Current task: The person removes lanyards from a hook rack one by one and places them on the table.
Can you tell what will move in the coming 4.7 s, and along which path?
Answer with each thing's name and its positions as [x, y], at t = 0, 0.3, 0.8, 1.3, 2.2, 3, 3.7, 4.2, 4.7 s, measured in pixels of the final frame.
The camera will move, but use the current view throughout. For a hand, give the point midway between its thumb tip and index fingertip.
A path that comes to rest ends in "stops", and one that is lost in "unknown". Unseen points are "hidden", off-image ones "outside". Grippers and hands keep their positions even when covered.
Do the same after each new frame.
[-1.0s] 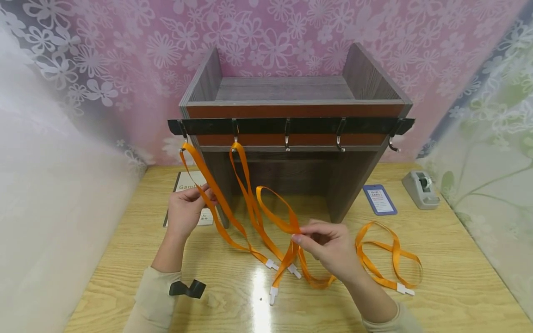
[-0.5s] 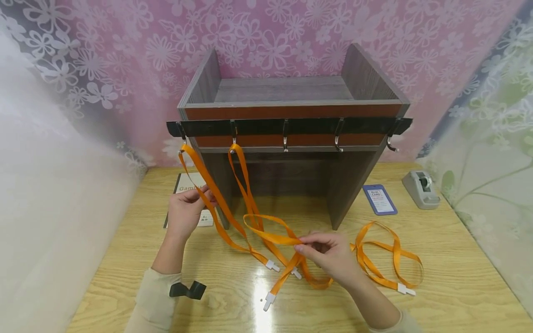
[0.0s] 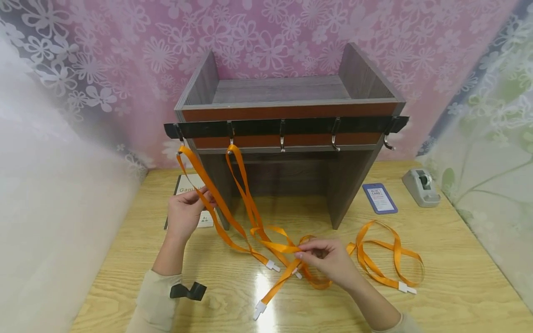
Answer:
orange lanyard: [288, 252] [287, 264] [285, 269] [284, 275] stops
left hand: [219, 191] [220, 192] [219, 191] [219, 190] [219, 191] [219, 190] [217, 195] [197, 193] [208, 193]
right hand: [303, 253] [302, 257] [299, 260] [297, 259] [302, 239] [336, 210] [368, 190] [361, 182] [362, 181]

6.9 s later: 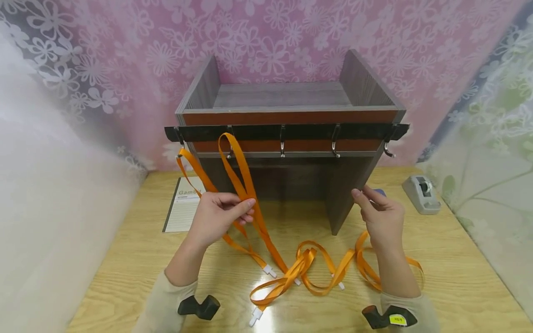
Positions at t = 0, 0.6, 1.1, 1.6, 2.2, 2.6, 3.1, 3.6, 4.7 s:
orange lanyard: [252, 202] [236, 182] [208, 193] [192, 224] [180, 236] [195, 243] [212, 257] [225, 267] [239, 278]
left hand: [259, 205] [249, 193] [221, 205] [200, 236] [189, 246] [205, 255] [218, 265] [230, 276] [247, 289]

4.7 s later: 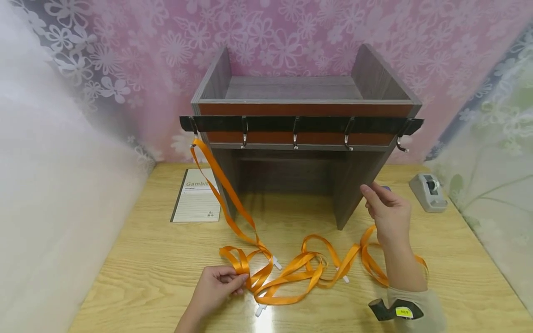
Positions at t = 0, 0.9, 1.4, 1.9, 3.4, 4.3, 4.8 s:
orange lanyard: [246, 268] [244, 272] [245, 283] [254, 291] [242, 274] stops
left hand: [253, 279] [249, 287] [244, 287] [244, 275] [225, 222] [221, 192] [235, 188]

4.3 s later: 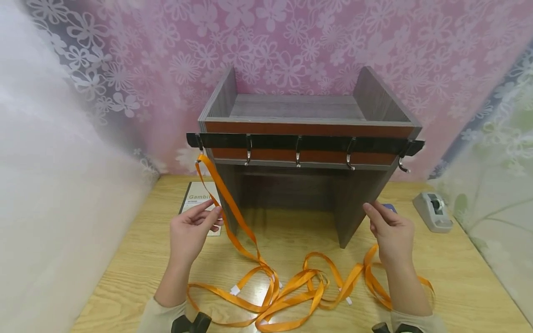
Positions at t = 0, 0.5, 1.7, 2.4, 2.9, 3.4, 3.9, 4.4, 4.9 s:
orange lanyard: [231, 216] [230, 210] [226, 184] [171, 173] [153, 199] [164, 230] [186, 243] [187, 266] [191, 269]
left hand: [224, 205] [238, 202] [238, 185] [188, 180] [165, 206] [174, 237] [191, 256] [191, 280] [196, 290]

